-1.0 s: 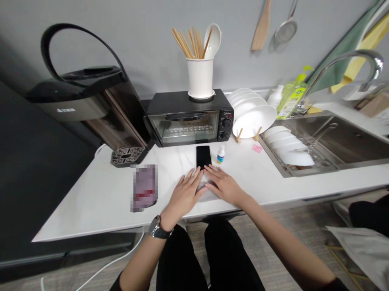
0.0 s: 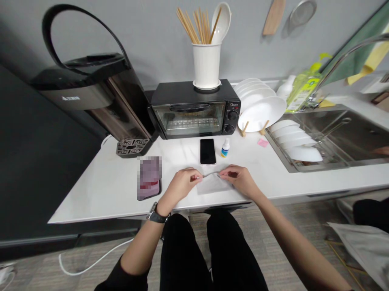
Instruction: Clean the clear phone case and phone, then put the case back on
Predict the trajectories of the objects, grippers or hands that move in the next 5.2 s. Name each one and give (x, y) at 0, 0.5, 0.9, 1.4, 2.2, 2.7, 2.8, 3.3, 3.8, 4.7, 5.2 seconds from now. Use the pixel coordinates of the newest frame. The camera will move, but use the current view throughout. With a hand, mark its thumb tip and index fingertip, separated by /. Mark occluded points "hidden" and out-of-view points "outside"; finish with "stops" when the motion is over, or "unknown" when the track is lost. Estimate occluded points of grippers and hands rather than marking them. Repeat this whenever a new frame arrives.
grey cleaning cloth: (212, 183) (214, 175) (216, 191) (212, 187) (212, 183) stops
small white spray bottle: (226, 148) (226, 148) (226, 148) (226, 148) (226, 148) (225, 148) (224, 158) (229, 199) (258, 193) (219, 174) (226, 167)
small clear bottle cap: (227, 141) (227, 141) (227, 141) (227, 141) (227, 141) (226, 142) (220, 152) (221, 197) (187, 185) (188, 186) (217, 199)
left hand: (201, 180)/(202, 179) (201, 181)/(206, 179) (203, 205)/(211, 190) (202, 197)/(208, 180) (193, 179)/(191, 162) (211, 165)/(211, 147) (219, 161)/(221, 145) (227, 201)/(215, 203) (193, 183)/(193, 186) (198, 186)/(198, 187) (223, 206)/(224, 204)
right hand: (220, 175)/(220, 175) (225, 175)/(225, 175) (226, 198)/(220, 185) (219, 195)/(215, 175) (227, 164)/(231, 155) (220, 156)/(221, 147) (219, 161)/(218, 154) (226, 203)/(229, 197) (255, 184)/(249, 190) (219, 176)/(208, 168) (222, 170)/(215, 160)

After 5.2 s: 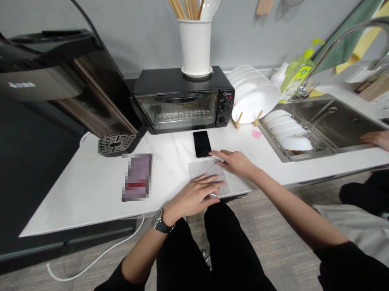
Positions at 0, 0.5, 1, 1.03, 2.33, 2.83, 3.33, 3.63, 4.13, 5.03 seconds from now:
small white spray bottle: (221, 161) (216, 165) hidden hidden hidden (230, 129) stops
small clear bottle cap: (214, 195) (175, 172) (173, 173) (173, 173) hidden (233, 120) stops
left hand: (220, 201)/(221, 199) (180, 172)/(181, 173) (180, 172)/(181, 174) (180, 172)/(181, 174) (226, 187)/(217, 181) (211, 142)/(195, 141) (193, 156)/(192, 143) (197, 155)/(200, 137) (202, 155)/(202, 137) (203, 147)/(194, 127)
right hand: (217, 164)/(210, 154) (216, 168)/(203, 166) (224, 164)/(209, 161) (223, 165)/(209, 161) (223, 182)/(213, 177) (227, 133)/(238, 113) (210, 138)/(207, 138) (207, 132)/(204, 137) (210, 133)/(209, 141) (212, 130)/(206, 127)

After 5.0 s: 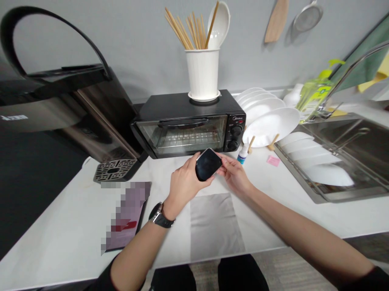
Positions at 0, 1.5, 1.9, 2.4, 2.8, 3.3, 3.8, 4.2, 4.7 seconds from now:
grey cleaning cloth: (215, 225) (215, 225) (215, 225) (215, 225) (215, 225) (216, 225) (250, 192) (228, 201) (218, 212)
black smartphone: (207, 165) (193, 156) (208, 172) (210, 171) (204, 173) stops
clear phone case: (208, 165) (224, 190) (223, 191) (220, 193) (210, 186) (181, 212) (216, 208) (207, 211) (215, 211)
left hand: (210, 176)/(200, 153) (202, 165)/(193, 142) (212, 184)/(212, 162) (212, 179)/(214, 163) (220, 207)/(203, 167) (182, 231)/(174, 199) (208, 230)/(199, 189) (207, 230)/(193, 188) (208, 229)/(194, 187)
right hand: (221, 158)/(213, 153) (230, 166)/(230, 165) (232, 167)/(231, 164) (226, 168)/(224, 167) (221, 174)/(220, 166) (227, 204)/(226, 200) (265, 197)/(266, 202) (221, 226)/(216, 204) (208, 257)/(199, 226)

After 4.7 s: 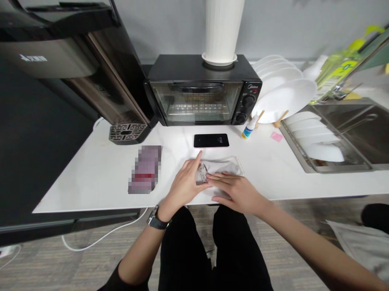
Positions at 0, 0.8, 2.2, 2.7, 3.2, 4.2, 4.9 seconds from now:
grey cleaning cloth: (221, 171) (213, 172) (237, 167) (212, 170) (232, 166) (218, 163) (231, 166)
right hand: (212, 200)/(205, 180) (203, 200)/(199, 179) (234, 189)/(228, 174) (199, 202)/(198, 177) (236, 188)/(231, 172) (209, 187)/(210, 169) (233, 183)/(228, 172)

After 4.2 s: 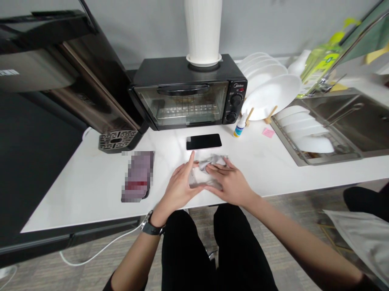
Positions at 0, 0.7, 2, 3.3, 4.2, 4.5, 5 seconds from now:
grey cleaning cloth: (211, 164) (224, 166) (202, 173) (220, 163) (213, 165) (206, 170) (217, 161)
clear phone case: (207, 171) (208, 171) (216, 169) (210, 171) (208, 172) (215, 169) (211, 171)
left hand: (206, 186)/(193, 151) (205, 186)/(194, 151) (203, 185)/(195, 153) (207, 187)/(201, 155) (206, 187)/(202, 155) (205, 186)/(206, 155) (205, 187)/(208, 158)
right hand: (204, 189)/(204, 170) (228, 182)/(223, 172) (195, 203)/(192, 185) (216, 184)/(214, 168) (209, 191)/(205, 171) (212, 202)/(201, 187) (221, 189)/(211, 168)

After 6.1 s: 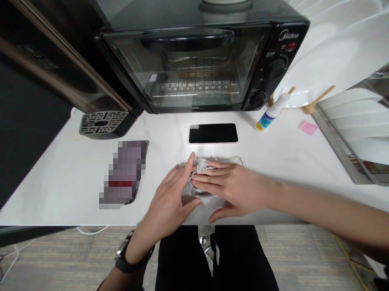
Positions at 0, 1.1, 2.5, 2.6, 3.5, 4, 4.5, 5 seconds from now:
grey cleaning cloth: (208, 174) (209, 179) (216, 172) (208, 174) (223, 180) (219, 178) (243, 175) (226, 180)
clear phone case: (219, 173) (213, 177) (219, 174) (225, 174) (219, 181) (224, 177) (217, 179) (216, 180)
left hand: (201, 194)/(193, 153) (204, 198)/(194, 155) (204, 193)/(202, 152) (198, 193)/(202, 153) stops
right hand: (207, 223)/(191, 186) (225, 216)/(206, 197) (223, 211)/(210, 176) (208, 229)/(195, 186) (218, 229)/(208, 197) (194, 223)/(195, 183) (239, 200)/(236, 176) (224, 215)/(215, 194)

